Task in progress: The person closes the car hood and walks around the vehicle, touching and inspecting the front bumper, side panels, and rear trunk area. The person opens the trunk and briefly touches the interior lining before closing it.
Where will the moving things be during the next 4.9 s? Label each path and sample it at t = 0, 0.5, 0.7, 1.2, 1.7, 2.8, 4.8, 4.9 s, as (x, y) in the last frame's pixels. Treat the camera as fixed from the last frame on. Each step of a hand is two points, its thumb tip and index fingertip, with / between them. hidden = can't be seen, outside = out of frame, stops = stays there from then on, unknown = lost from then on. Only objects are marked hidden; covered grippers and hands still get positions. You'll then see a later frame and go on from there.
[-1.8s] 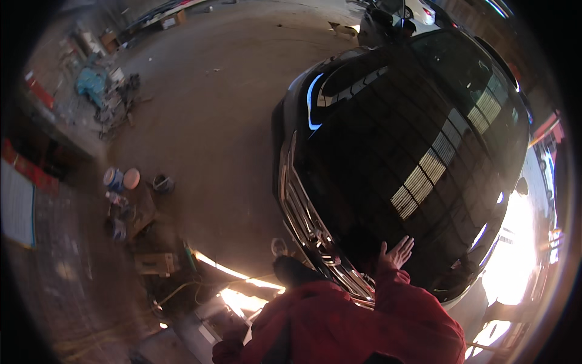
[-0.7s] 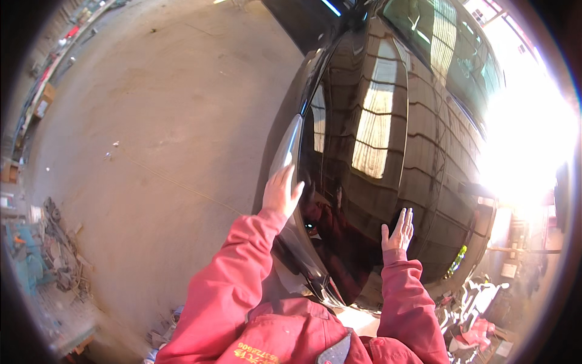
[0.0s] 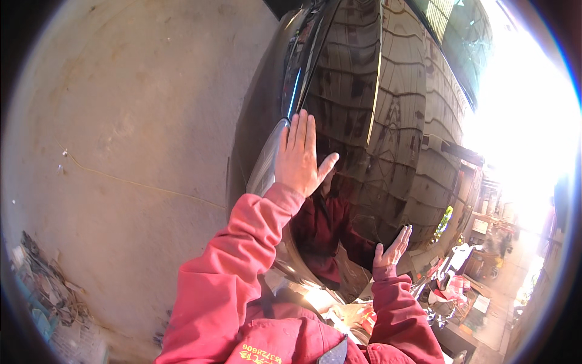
left hand: (337, 154)/(309, 116) (327, 178)/(296, 139) (317, 206)/(292, 168) (306, 260)/(291, 229) (313, 279)/(303, 255) (330, 291)/(327, 274) (236, 186)/(235, 174) (235, 186)/(235, 174)

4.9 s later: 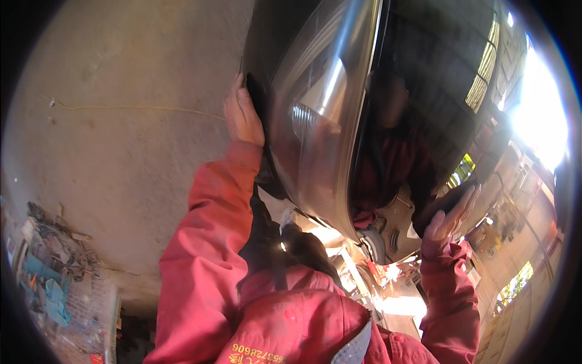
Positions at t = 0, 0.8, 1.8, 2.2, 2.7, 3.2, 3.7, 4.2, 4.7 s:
left hand: (241, 91)/(241, 75) (239, 105)/(239, 89) (234, 103)/(220, 93) (261, 103)/(242, 88) (267, 176)/(243, 149) (285, 192)/(269, 163) (278, 192)/(265, 161) (338, 155)/(333, 104) (341, 208)/(342, 159)
right hand: (442, 210)/(474, 186) (441, 210)/(474, 186) (446, 205)/(475, 183) (447, 203)/(475, 182) (449, 190)/(478, 178) (431, 215)/(465, 206) (423, 223)/(456, 210) unknown

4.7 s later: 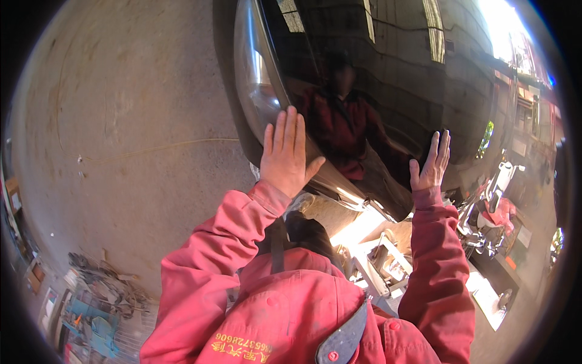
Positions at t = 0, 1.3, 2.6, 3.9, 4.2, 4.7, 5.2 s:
left hand: (322, 159)/(298, 115) (397, 125)/(378, 81) (387, 171)/(400, 141) (294, 82)/(267, 44) (284, 48)/(255, 13) (271, 22)/outside (280, 17)/outside
right hand: (412, 157)/(439, 132) (413, 160)/(441, 135) (397, 197)/(420, 182) (367, 234)/(369, 230) (366, 238)/(366, 239) (330, 221)/(330, 216) (317, 247)/(314, 248)

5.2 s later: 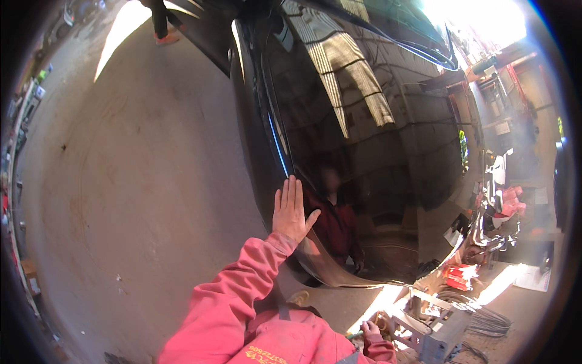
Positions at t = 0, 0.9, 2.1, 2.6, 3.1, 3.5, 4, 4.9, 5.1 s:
left hand: (319, 211)/(297, 180) (377, 276)/(382, 256) (450, 238)/(460, 223) (455, 237)/(462, 223) (466, 203)/(472, 189) (472, 190)/(476, 178) (470, 149)/(471, 137) (471, 133)/(473, 129) (471, 134)/(473, 130)
right hand: (363, 322)/(361, 323) (348, 351)/(344, 351) (409, 317)/(405, 316) (440, 293)/(436, 294) (459, 269)/(455, 270) (464, 251)/(461, 253) (482, 198)/(480, 198) (479, 151)/(477, 152) (476, 152)/(473, 153)

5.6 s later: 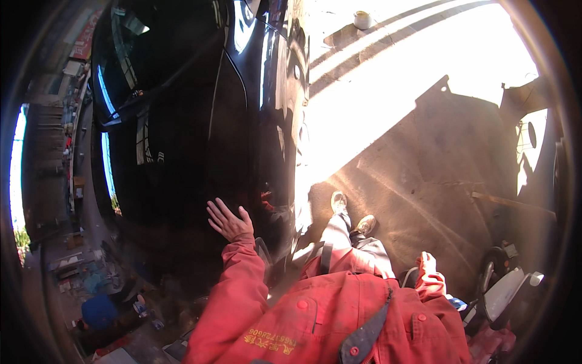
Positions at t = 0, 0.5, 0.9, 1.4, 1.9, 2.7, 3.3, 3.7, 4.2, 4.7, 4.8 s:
right hand: (420, 250)/(419, 250) (425, 240)/(423, 240) (410, 252)/(408, 252) (432, 246)/(431, 247) (428, 239)/(427, 239) (394, 291)/(392, 290) (385, 292)/(380, 293) (388, 293)/(383, 295) (397, 276)/(394, 277) (407, 250)/(405, 250) (416, 245)/(414, 245)

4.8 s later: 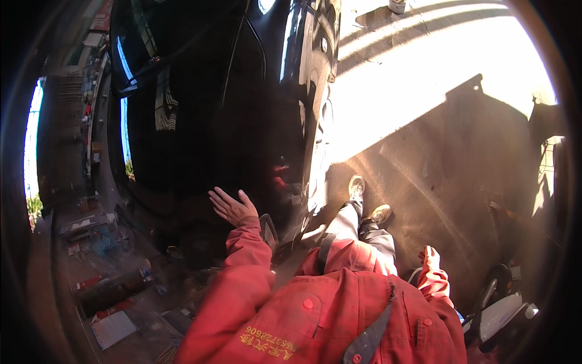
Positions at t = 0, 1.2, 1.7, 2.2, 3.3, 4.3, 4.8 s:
left hand: (238, 189)/(215, 188) (243, 192)/(218, 186) (266, 192)/(238, 188) (279, 239)/(256, 230) (294, 254)/(289, 242) (252, 262)/(230, 263) (259, 251)/(237, 254)
right hand: (427, 245)/(425, 245) (423, 252)/(421, 251) (462, 244)/(461, 244) (432, 262)/(432, 259) (422, 284)/(423, 282) (410, 262)/(412, 259) (411, 268)/(413, 266)

